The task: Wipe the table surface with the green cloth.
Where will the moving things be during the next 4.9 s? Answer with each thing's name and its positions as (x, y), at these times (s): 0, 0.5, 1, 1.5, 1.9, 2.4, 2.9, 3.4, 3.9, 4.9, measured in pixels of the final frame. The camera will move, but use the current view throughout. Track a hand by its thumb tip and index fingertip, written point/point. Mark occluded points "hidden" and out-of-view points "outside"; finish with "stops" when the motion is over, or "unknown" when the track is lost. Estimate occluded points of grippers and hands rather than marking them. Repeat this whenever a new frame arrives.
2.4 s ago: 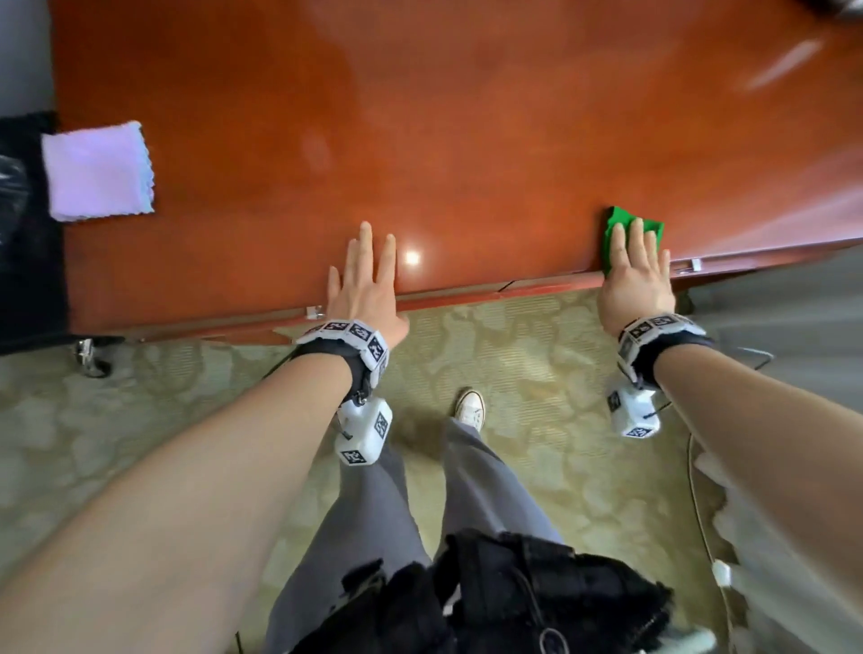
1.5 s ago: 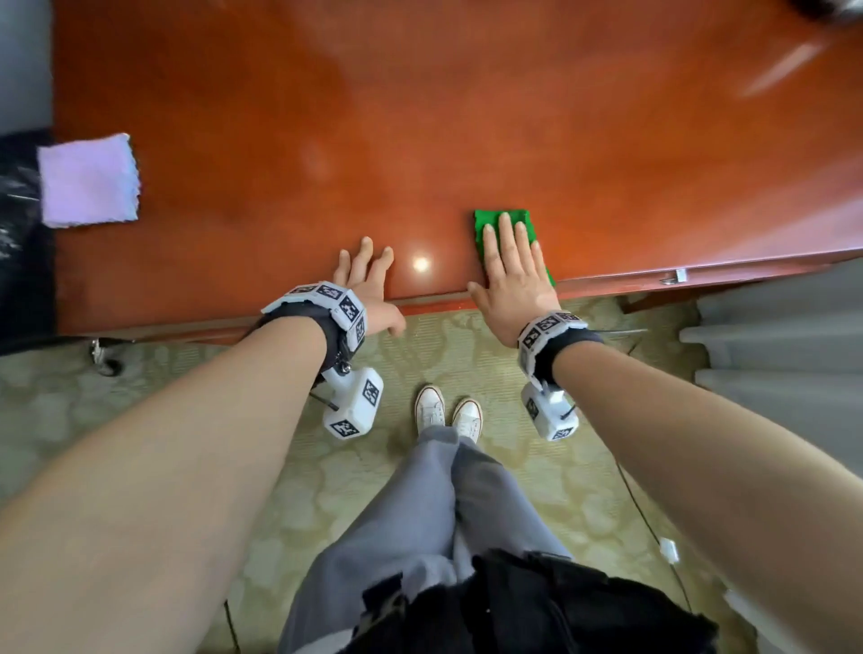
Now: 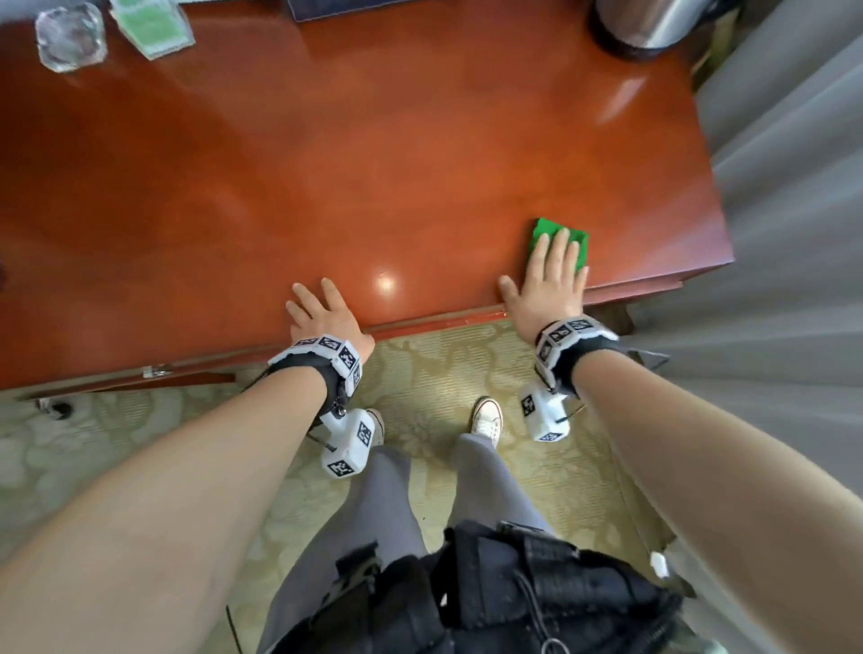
green cloth: (558, 252) (644, 246) (627, 234) (604, 225) (678, 202) (623, 214) (693, 141) (716, 236) (692, 118) (726, 238)
left hand: (365, 337)/(323, 280) (444, 339)/(422, 262) (443, 345)/(422, 266) (435, 347)/(422, 265) (443, 340)/(422, 265) (491, 275)/(453, 227) (535, 291)/(527, 214) (548, 290)/(530, 216) (579, 256)/(558, 190) (595, 255)/(567, 190)
right hand: (504, 278)/(546, 240) (610, 277)/(635, 230) (572, 258)/(612, 221) (580, 258)/(592, 209) (616, 223)/(666, 191) (601, 251)/(608, 203) (655, 172)/(675, 131) (675, 271)/(700, 219) (656, 161)/(681, 104) (693, 281)/(713, 218)

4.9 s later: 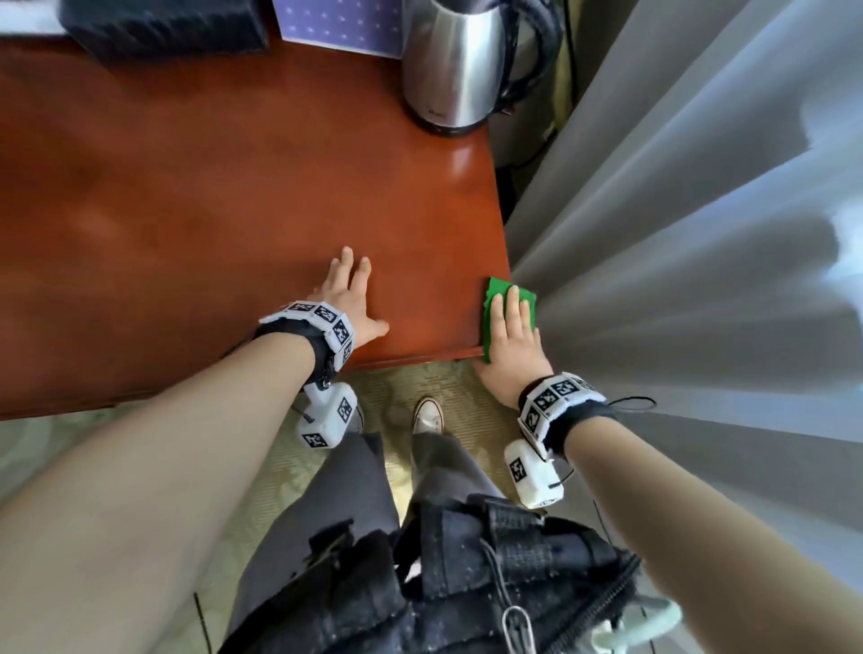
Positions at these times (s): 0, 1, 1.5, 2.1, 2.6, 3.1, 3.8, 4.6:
green cloth: (508, 318) (483, 254) (416, 209) (406, 181) (405, 189) (388, 166) (443, 88) (474, 197)
steel electric kettle: (461, 57) (461, 57) (461, 57) (461, 57) (463, 58) (491, 76) (555, 48) (551, 29)
left hand: (384, 327)/(363, 260) (380, 328)/(364, 262) (373, 261)/(368, 222) (395, 189)/(409, 149) (403, 226)/(413, 163) (385, 204)/(399, 142) (458, 121)/(459, 80) (470, 245)/(489, 196)
right hand: (477, 358)/(500, 297) (451, 293)/(470, 237) (400, 243)/(400, 193) (497, 131)/(493, 123) (531, 52)/(544, 57) (568, 53)/(584, 54) (633, 26)/(642, 19) (628, 15)/(637, 3)

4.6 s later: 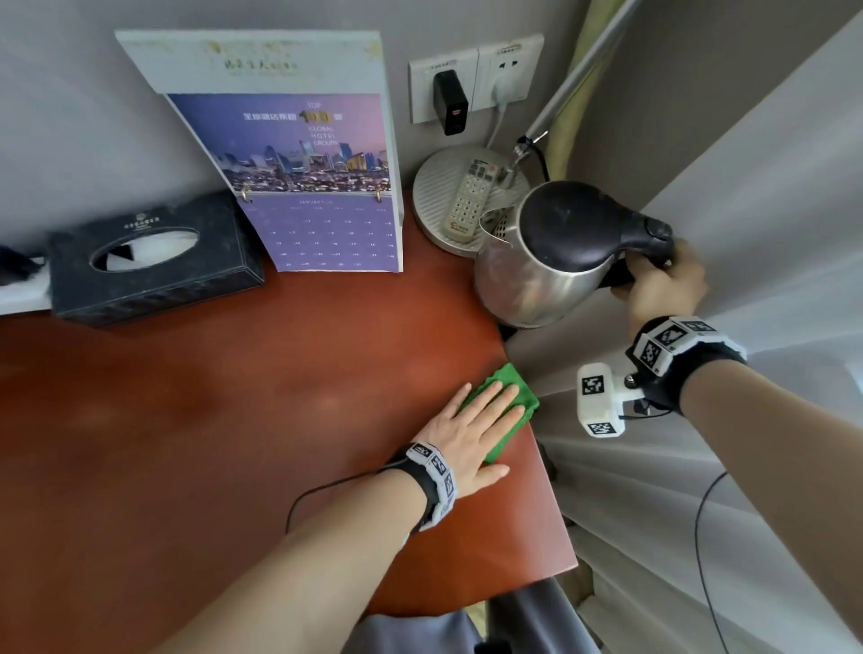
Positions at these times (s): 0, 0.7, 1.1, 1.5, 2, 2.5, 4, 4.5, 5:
green cloth: (498, 407) (502, 377) (449, 319) (435, 300) (358, 334) (362, 310) (375, 304) (374, 304) (360, 326)
steel electric kettle: (553, 253) (573, 260) (544, 257) (544, 265) (484, 278) (469, 276) (469, 274) (459, 277) (462, 279)
left hand: (504, 465)/(513, 404) (516, 442)/(517, 374) (477, 363)/(465, 310) (471, 339)/(448, 288) (396, 370)/(371, 317) (400, 347)/(378, 296) (392, 337)/(390, 293) (391, 339)/(389, 293) (378, 362)/(375, 316)
right hand: (634, 255)/(641, 241) (656, 261)/(661, 253) (632, 259)/(631, 243) (635, 265)/(633, 253) (562, 274)/(567, 258) (546, 281)/(557, 257) (532, 296)/(533, 297) (516, 314)/(526, 315) (433, 395)/(442, 397)

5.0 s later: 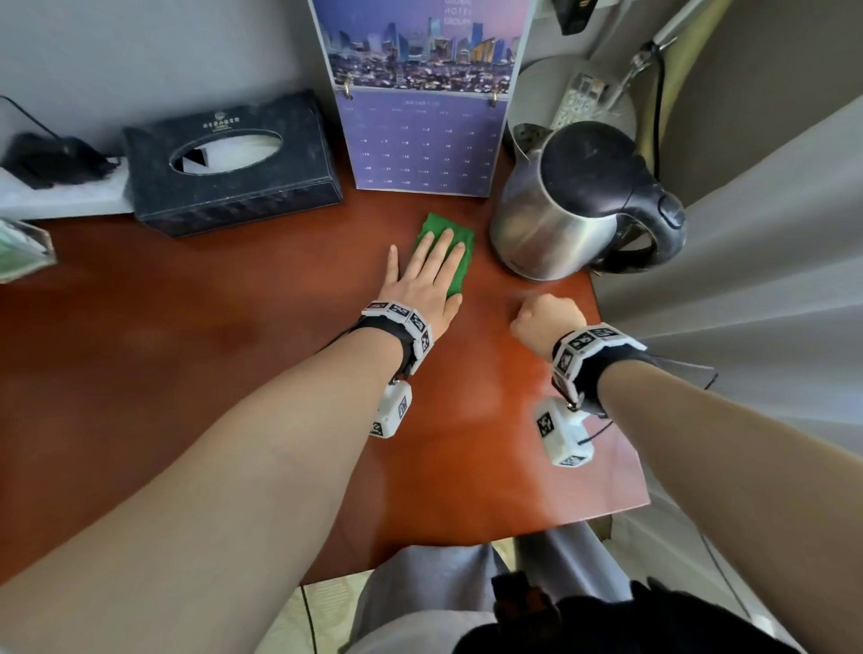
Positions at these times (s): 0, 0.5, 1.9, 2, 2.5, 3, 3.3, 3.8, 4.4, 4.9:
green cloth: (442, 252) (412, 246) (468, 321) (498, 347) (496, 351) (489, 332) (425, 364) (394, 390) (379, 272) (315, 258)
left hand: (458, 292)/(458, 243) (432, 283)/(424, 236) (490, 368)/(487, 316) (514, 396)/(514, 343) (341, 386)/(334, 341) (344, 401)/(336, 345) (342, 404)/(338, 346) (195, 370)/(181, 309) (199, 407)/(177, 313) (224, 403)/(177, 309)
right hand: (516, 328)/(522, 332) (475, 325)/(462, 290) (530, 424)/(522, 365) (544, 437)/(535, 376) (464, 394)/(470, 339) (442, 377)/(479, 319) (392, 410)/(408, 354) (389, 443)/(374, 386) (332, 307)/(360, 244) (312, 294)/(289, 241)

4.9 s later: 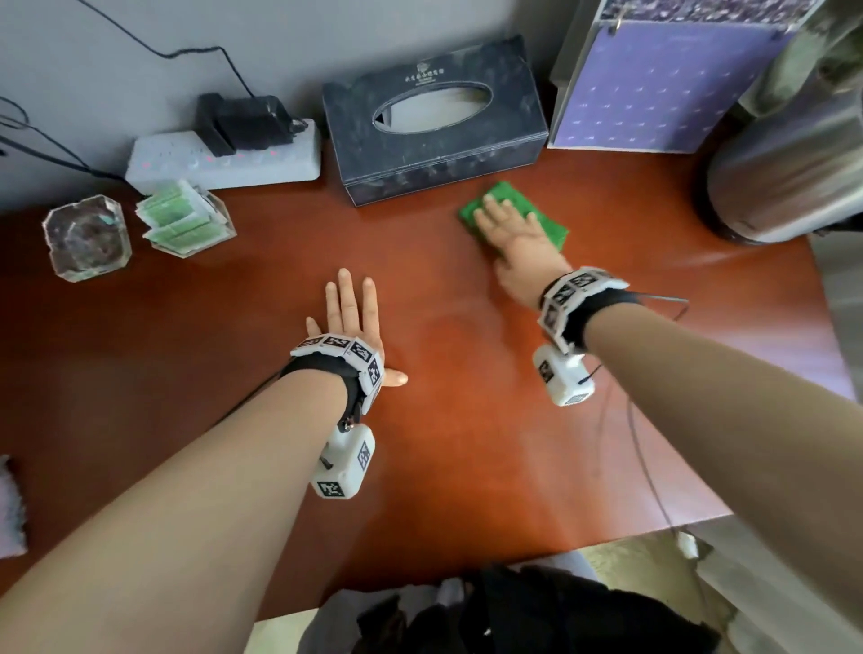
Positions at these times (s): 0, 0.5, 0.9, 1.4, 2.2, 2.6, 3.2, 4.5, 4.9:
green cloth: (512, 224) (472, 255) (604, 268) (466, 338) (585, 406) (661, 414) (551, 461) (587, 431) (489, 453)
left hand: (410, 379)/(363, 281) (410, 378)/(362, 280) (408, 381)/(366, 283) (405, 380)/(365, 283) (414, 428)/(390, 365) (426, 454)/(396, 392) (425, 489)/(404, 422) (313, 502)/(286, 448) (272, 516)/(246, 461)
right hand: (508, 262)/(481, 206) (429, 305)/(434, 244) (551, 291)/(578, 242) (422, 393)/(434, 330) (504, 433)/(552, 377) (604, 439)/(631, 386) (492, 521)/(517, 449) (532, 455)/(557, 401) (411, 465)/(463, 419)

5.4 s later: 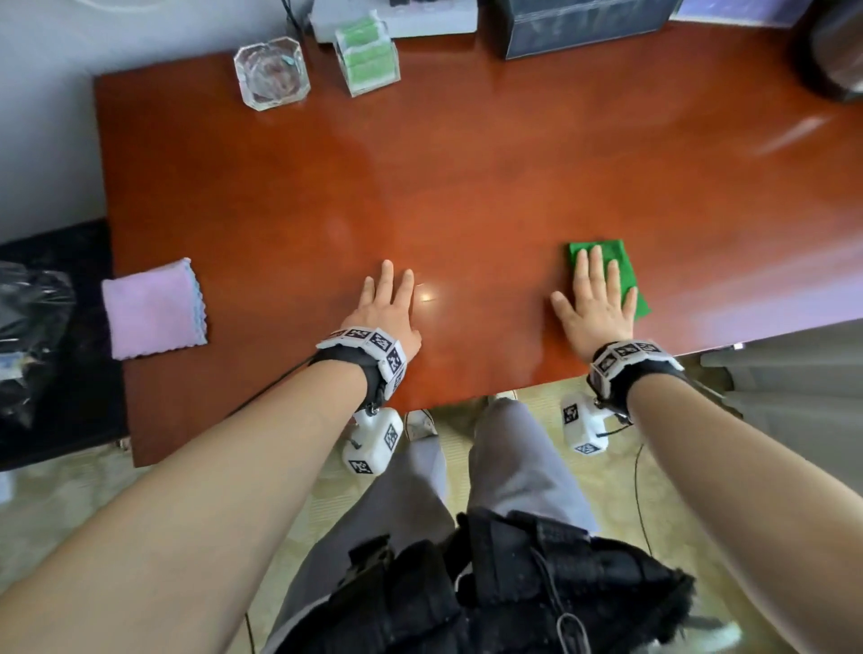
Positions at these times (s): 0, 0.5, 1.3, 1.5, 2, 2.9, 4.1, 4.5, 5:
green cloth: (605, 281) (477, 247) (582, 112) (485, 126) (640, 114) (366, 98) (458, 66) (476, 83) (358, 154)
clear holder with green packets: (367, 57) (367, 57) (367, 57) (367, 57) (367, 57) (321, 39) (362, 55) stops
left hand: (408, 326)/(407, 269) (401, 247)/(386, 206) (440, 200)/(420, 160) (415, 169)/(417, 151) (366, 85)/(349, 22) (308, 61)/(295, 13) (351, 76)/(343, 34) (311, 89)/(302, 34) (262, 130)/(225, 73)
right hand: (557, 296)/(585, 254) (425, 283)/(449, 236) (518, 129)/(553, 95) (437, 169)/(451, 118) (571, 122)/(634, 93) (348, 152)/(338, 93) (413, 105)/(433, 51) (426, 117)/(453, 67) (342, 208)/(330, 149)

